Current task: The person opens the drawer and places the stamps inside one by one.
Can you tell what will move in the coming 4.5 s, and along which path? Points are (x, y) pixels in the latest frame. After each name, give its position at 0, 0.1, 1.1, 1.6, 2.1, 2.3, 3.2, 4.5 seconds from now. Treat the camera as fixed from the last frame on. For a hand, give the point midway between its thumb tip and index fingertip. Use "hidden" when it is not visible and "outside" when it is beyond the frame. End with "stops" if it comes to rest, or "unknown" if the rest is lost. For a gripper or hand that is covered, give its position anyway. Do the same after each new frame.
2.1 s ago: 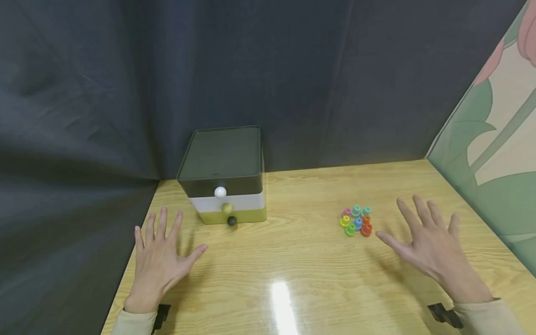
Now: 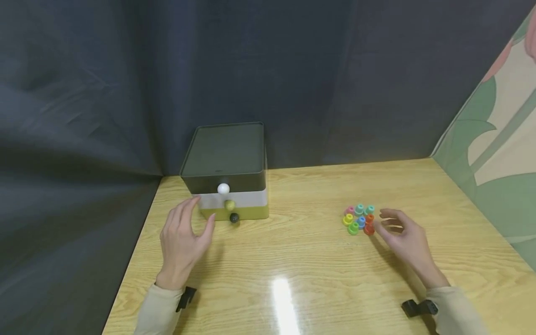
dark green drawer with white knob: (224, 182) (224, 182) (224, 182) (224, 183) (223, 182) (223, 182) (223, 185) (221, 194)
left hand: (212, 207) (213, 205) (228, 195) (230, 192) (229, 192) (229, 192) (228, 197) (224, 210)
right hand: (383, 218) (382, 219) (376, 227) (376, 228) (378, 228) (379, 227) (380, 226) (373, 220)

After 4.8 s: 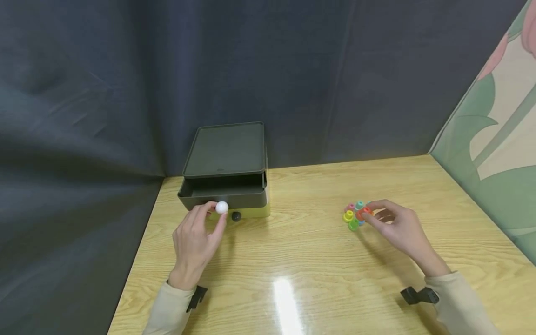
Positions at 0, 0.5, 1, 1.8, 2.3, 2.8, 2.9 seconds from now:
red stamp: (363, 213) (356, 208) (347, 205) (336, 198) (326, 194) (313, 190) (310, 189)
left hand: (227, 211) (226, 214) (226, 218) (199, 206) (190, 189) stops
right hand: (370, 213) (363, 209) (356, 206) (344, 198) (334, 194) (322, 190) (319, 188)

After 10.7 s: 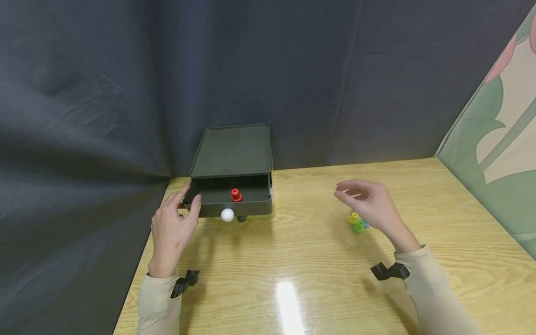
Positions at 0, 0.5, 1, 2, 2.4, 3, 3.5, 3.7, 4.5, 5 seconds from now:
green stamp: (358, 227) (358, 227) (358, 227) (358, 227) (358, 227) (358, 228) (358, 223) (358, 220) (352, 210) (345, 202)
right hand: (342, 192) (354, 203) (363, 216) (365, 222) (366, 225) (366, 223) (368, 218) (368, 215) (362, 205) (354, 197)

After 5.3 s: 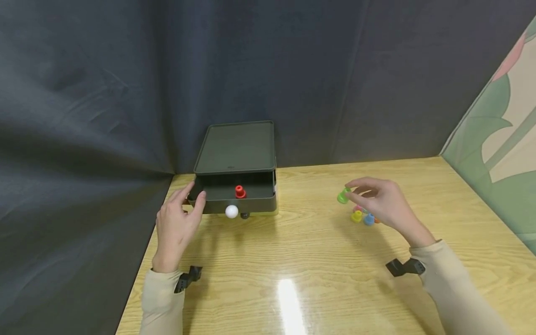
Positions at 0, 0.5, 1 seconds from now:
green stamp: (343, 196) (332, 189) (317, 177)
right hand: (352, 192) (340, 185) (324, 174)

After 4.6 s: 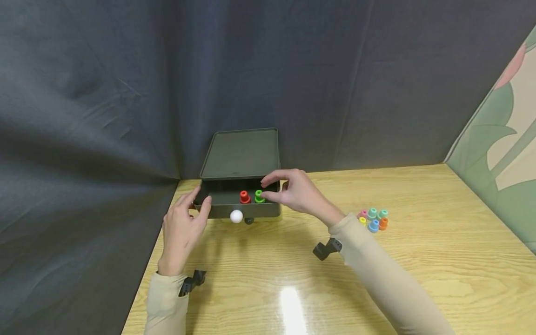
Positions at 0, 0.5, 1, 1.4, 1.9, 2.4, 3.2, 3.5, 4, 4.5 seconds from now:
right hand: (268, 192) (281, 190) (294, 189) (309, 195) (335, 201) (366, 208) (370, 219) stops

